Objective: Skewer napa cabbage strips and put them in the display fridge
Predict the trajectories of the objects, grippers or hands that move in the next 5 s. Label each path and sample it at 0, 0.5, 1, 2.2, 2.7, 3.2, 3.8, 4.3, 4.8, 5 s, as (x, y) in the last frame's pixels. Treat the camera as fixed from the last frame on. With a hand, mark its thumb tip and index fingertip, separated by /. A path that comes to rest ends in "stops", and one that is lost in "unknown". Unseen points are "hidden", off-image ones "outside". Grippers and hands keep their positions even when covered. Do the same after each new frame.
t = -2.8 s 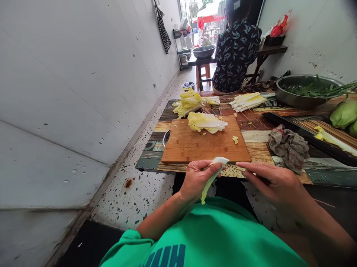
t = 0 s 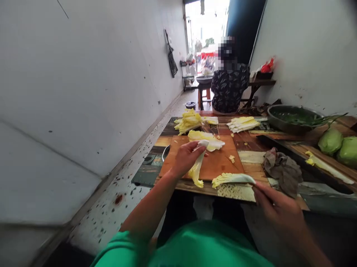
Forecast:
bamboo skewer: (247, 178) (225, 179) (226, 179) (228, 182) (245, 174) (284, 180) (243, 182) (234, 181) stops
napa cabbage strip: (233, 179) (220, 190) (222, 191) (219, 194) (229, 177) (263, 175) (230, 187) (222, 191) stops
napa cabbage strip: (197, 165) (191, 182) (194, 180) (202, 184) (226, 169) (259, 166) (226, 179) (217, 181) stops
napa cabbage strip: hidden hidden hidden hidden hidden (206, 143) (208, 165) (199, 168) stops
left hand: (208, 149)/(207, 149) (203, 164)/(203, 168) (206, 165)/(207, 168) (217, 173)/(217, 177) (208, 158)/(209, 157) (215, 148)/(214, 145) (219, 155)/(216, 158) (208, 159)/(209, 162) (210, 159)/(209, 164) (210, 160)/(209, 166)
right hand: (254, 192)/(246, 185) (240, 193)/(232, 186) (243, 192)/(235, 186) (239, 190)/(232, 188) (252, 183)/(246, 181) (288, 191)/(282, 187) (254, 194)/(244, 189) (245, 195)/(236, 191) stops

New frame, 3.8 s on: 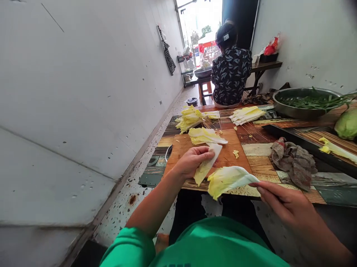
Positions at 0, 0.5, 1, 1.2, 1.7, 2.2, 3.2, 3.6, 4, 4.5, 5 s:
bamboo skewer: (247, 177) (237, 177) (238, 176) (239, 176) (240, 175) (235, 173) (202, 172) (202, 171) (200, 170) (194, 168) (222, 168)
napa cabbage strip: (233, 183) (225, 188) (226, 187) (227, 187) (226, 189) (221, 189) (196, 160) (196, 159) (194, 158) (194, 159) (210, 161)
napa cabbage strip: (228, 175) (219, 179) (220, 178) (221, 178) (220, 180) (214, 181) (189, 158) (190, 158) (187, 157) (187, 157) (205, 158)
napa cabbage strip: (208, 163) (197, 167) (197, 165) (198, 164) (203, 165) (204, 171) (183, 158) (182, 158) (180, 158) (179, 158) (201, 155)
left hand: (217, 152)/(216, 155) (205, 158)/(208, 160) (206, 157)/(209, 162) (207, 158)/(208, 163) (210, 161)/(210, 165) (213, 163)/(216, 164) (193, 182)/(190, 166) (196, 181)/(195, 167) (195, 181)/(193, 167) (196, 181)/(193, 166) (168, 173)/(162, 161)
right hand: (259, 190)/(249, 185) (248, 191)/(240, 187) (249, 192)/(241, 185) (250, 192)/(242, 186) (249, 190)/(241, 186) (241, 185)/(236, 186) (207, 172)/(205, 170) (213, 172)/(207, 170) (211, 172)/(202, 170) (200, 171)/(197, 170) (228, 173)/(221, 169)

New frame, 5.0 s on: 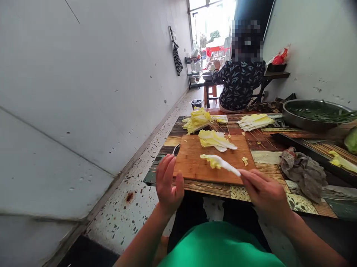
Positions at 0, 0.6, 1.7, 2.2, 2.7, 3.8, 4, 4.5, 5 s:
bamboo skewer: (238, 173) (292, 195) (253, 182) (253, 183) (255, 183) (263, 188) stops
napa cabbage strip: (224, 165) (268, 197) (238, 194) (238, 195) (240, 195) (247, 202) (247, 202) (248, 201) (249, 204)
napa cabbage strip: (220, 161) (264, 187) (233, 184) (233, 186) (234, 186) (240, 191) (240, 192) (241, 191) (240, 193)
napa cabbage strip: (215, 158) (258, 177) (226, 175) (225, 177) (227, 177) (232, 181) (232, 181) (233, 181) (232, 184)
napa cabbage strip: hidden (218, 141) (207, 168) (208, 168) (208, 168) (211, 171) (211, 171) (213, 173) (215, 175)
left hand: (182, 173)/(180, 160) (231, 151)/(235, 146) (218, 155)/(217, 156) (219, 156)/(218, 158) (220, 157)/(219, 158) (225, 159)/(223, 161) (226, 160)/(224, 162) (228, 162)/(226, 164) (231, 166)/(229, 168)
right hand: (244, 179)/(236, 173) (296, 210)/(290, 205) (260, 197)/(254, 192) (260, 197)/(253, 194) (262, 199)/(255, 193) (273, 202)/(264, 199) (272, 202)/(264, 200) (275, 202)/(264, 198) (272, 200)/(260, 196)

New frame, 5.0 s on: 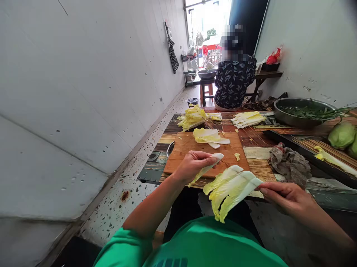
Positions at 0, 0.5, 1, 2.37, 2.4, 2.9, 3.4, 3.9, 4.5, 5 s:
bamboo skewer: (253, 179) (246, 174) (253, 178) (195, 162) stops
napa cabbage strip: (238, 196) (232, 191) (239, 191) (192, 152) stops
napa cabbage strip: (230, 186) (226, 183) (232, 184) (188, 153) (187, 153) (187, 154) (188, 154) (187, 153) stops
napa cabbage strip: (223, 178) (220, 176) (228, 179) (181, 153) stops
napa cabbage strip: (206, 168) (214, 173) (223, 174) (176, 152) stops
left hand: (220, 160)/(219, 162) (229, 165)/(227, 169) (235, 169)/(235, 169) (181, 165)/(183, 160) (182, 165)/(183, 160) (179, 165)/(184, 159) (179, 165)/(184, 158) (184, 168)/(188, 159) (184, 165)/(187, 163) (190, 169)/(192, 163)
right hand: (258, 191)/(249, 189) (253, 186)/(243, 184) (262, 190)/(253, 189) (199, 162)/(201, 165) stops

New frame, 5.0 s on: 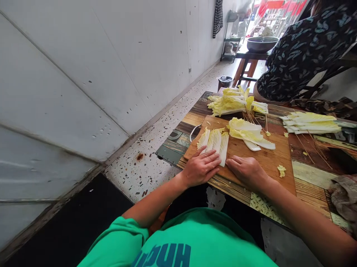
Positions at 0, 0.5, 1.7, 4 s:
bamboo skewer: (223, 161) (222, 161) (330, 164) hidden
napa cabbage strip: (224, 149) (224, 150) (279, 173) (326, 130)
napa cabbage strip: (217, 145) (217, 148) (274, 157) (319, 125)
napa cabbage strip: (210, 142) (210, 146) (266, 143) (312, 121)
napa cabbage strip: (204, 139) (204, 144) (258, 131) (303, 117)
left hand: (217, 167)/(221, 161) (192, 156)/(195, 147) (209, 162)/(212, 148) (304, 153)/(302, 154)
right hand: (229, 164)/(230, 169) (230, 165)/(232, 169) (346, 187)/(322, 184) outside

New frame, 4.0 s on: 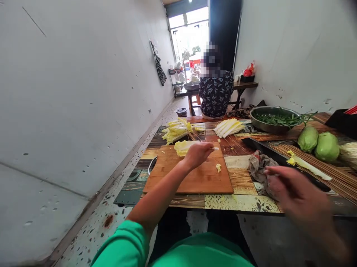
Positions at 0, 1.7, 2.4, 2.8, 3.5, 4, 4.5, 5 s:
bamboo skewer: hidden hidden (202, 186) (198, 186) (217, 180) (228, 186) (213, 178) (205, 177)
napa cabbage strip: (201, 150) (170, 190) (173, 194) (179, 199) (209, 195) (220, 200) (209, 190) (201, 192)
napa cabbage strip: hidden (186, 151) (186, 151) (186, 151) (186, 151) (191, 148) (181, 174) (176, 180)
left hand: (214, 150)/(215, 150) (176, 177)/(181, 179) (181, 182)/(185, 184) (187, 186)/(191, 188) (199, 172)/(202, 173) (198, 153)/(202, 150) (190, 161)/(189, 159) (183, 167)/(184, 166)

